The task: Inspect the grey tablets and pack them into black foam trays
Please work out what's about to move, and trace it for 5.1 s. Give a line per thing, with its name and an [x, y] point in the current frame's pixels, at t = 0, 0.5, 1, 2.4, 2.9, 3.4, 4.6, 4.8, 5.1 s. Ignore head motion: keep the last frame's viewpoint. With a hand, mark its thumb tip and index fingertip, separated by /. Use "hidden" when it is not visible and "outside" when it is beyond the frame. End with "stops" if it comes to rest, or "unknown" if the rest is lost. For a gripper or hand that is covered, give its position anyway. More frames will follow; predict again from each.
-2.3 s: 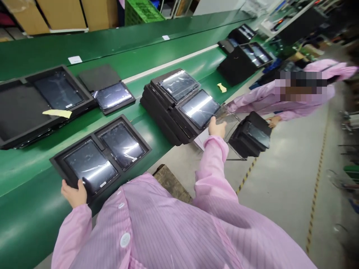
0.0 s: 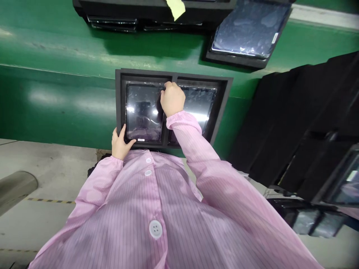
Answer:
grey tablet with protective film: [144, 113] [144, 113] [144, 113] [144, 113] [145, 111] hidden [143, 141] [139, 160] [149, 151]
grey tablet with protective film: [194, 114] [194, 114] [194, 114] [194, 114] [186, 112] [194, 116] [144, 122] [147, 133] [157, 132]
left hand: [134, 140]/[124, 124] [129, 138]/[114, 125] [131, 138]/[117, 122] [174, 135]/[161, 109] [142, 131]/[125, 118] unknown
right hand: [163, 88]/[161, 89] [115, 159]/[117, 160] [146, 114]/[145, 109] [219, 112]/[216, 103] [192, 120]/[209, 118] [213, 118]/[227, 125] [152, 145]/[155, 133] [146, 169]/[148, 141] [157, 170]/[156, 143]

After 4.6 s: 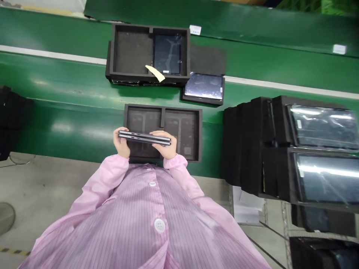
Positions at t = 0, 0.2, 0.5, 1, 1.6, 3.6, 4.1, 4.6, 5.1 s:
grey tablet with protective film: [144, 139] [143, 143] [148, 139] [152, 140] [155, 138] [145, 126] [147, 129] [142, 139] [148, 139]
grey tablet with protective film: [145, 135] [147, 140] [153, 140] [157, 140] [161, 138] [148, 127] [154, 131] [152, 139] [153, 139]
right hand: [150, 144]/[152, 138] [146, 158]/[147, 141] [154, 156]/[152, 141] [160, 151]/[156, 142] [163, 150]/[159, 141] [144, 162]/[148, 143] [153, 151]/[151, 145] [149, 145]/[150, 140] [153, 147]/[150, 143]

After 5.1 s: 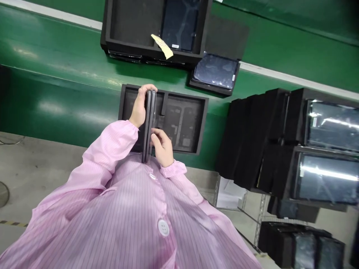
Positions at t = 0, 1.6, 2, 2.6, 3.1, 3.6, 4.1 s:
grey tablet with protective film: [147, 126] hidden [148, 119] [154, 126] [157, 125] [145, 126] [151, 108]
grey tablet with protective film: [151, 126] hidden [153, 119] [159, 126] [162, 125] [150, 125] [157, 108]

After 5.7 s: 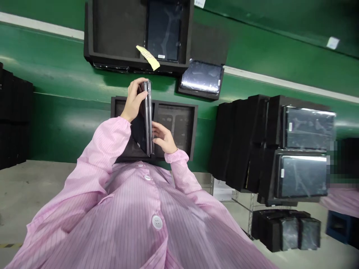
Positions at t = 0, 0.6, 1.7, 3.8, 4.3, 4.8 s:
grey tablet with protective film: [143, 120] [139, 132] [136, 134] hidden [142, 124] [142, 125]
grey tablet with protective film: [150, 118] [146, 131] [143, 132] hidden [145, 123] [145, 125]
left hand: [145, 92]/[145, 84] [137, 106]/[136, 96] [131, 111]/[132, 101] unknown
right hand: [151, 140]/[148, 124] [159, 65]/[157, 63] [144, 64]/[143, 65] [145, 156]/[144, 159] [146, 140]/[144, 142] [148, 142]/[147, 145]

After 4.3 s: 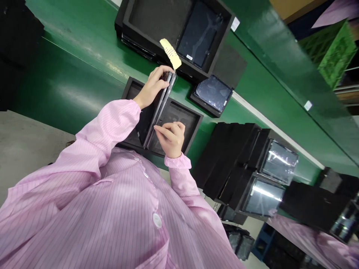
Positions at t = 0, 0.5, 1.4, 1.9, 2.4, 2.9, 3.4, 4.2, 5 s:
grey tablet with protective film: [155, 111] [155, 112] [154, 113] [152, 113] [149, 119] [152, 120] [141, 123] [150, 116] [151, 119]
grey tablet with protective film: [161, 111] [162, 111] [161, 113] [159, 114] [155, 120] [156, 99] [203, 2] outside outside
left hand: [164, 82]/[172, 75] [166, 86]/[172, 79] [166, 87]/[171, 80] [162, 88]/[168, 78] [160, 91]/[161, 80] [163, 105]/[162, 94] [139, 104]/[140, 90] [146, 97]/[144, 84] [164, 103]/[170, 82]
right hand: [157, 127]/[154, 129] [158, 129]/[156, 132] [160, 128]/[158, 124] [144, 136]/[152, 120] [148, 136]/[148, 123] [149, 127]/[151, 119] [209, 27]/[207, 26] [202, 18]/[201, 13] [153, 121]/[148, 116]

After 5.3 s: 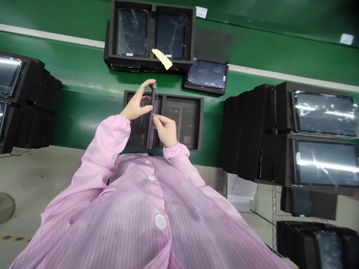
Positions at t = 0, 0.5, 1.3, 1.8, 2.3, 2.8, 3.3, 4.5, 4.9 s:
grey tablet with protective film: [150, 117] [151, 116] [151, 118] [148, 120] [142, 122] [143, 113] [155, 112] [139, 117] hidden
left hand: [150, 98]/[150, 83] [153, 100]/[153, 85] [156, 105]/[158, 86] [154, 113]/[156, 94] [142, 121]/[148, 103] [136, 135]/[133, 122] [145, 135]/[144, 126] [133, 126]/[130, 120] unknown
right hand: [152, 117]/[148, 116] [153, 117]/[149, 116] [153, 119]/[149, 119] [150, 126]/[146, 125] [148, 113]/[148, 108] [162, 109]/[163, 108] [120, 163]/[120, 167] [144, 124]/[143, 117] unknown

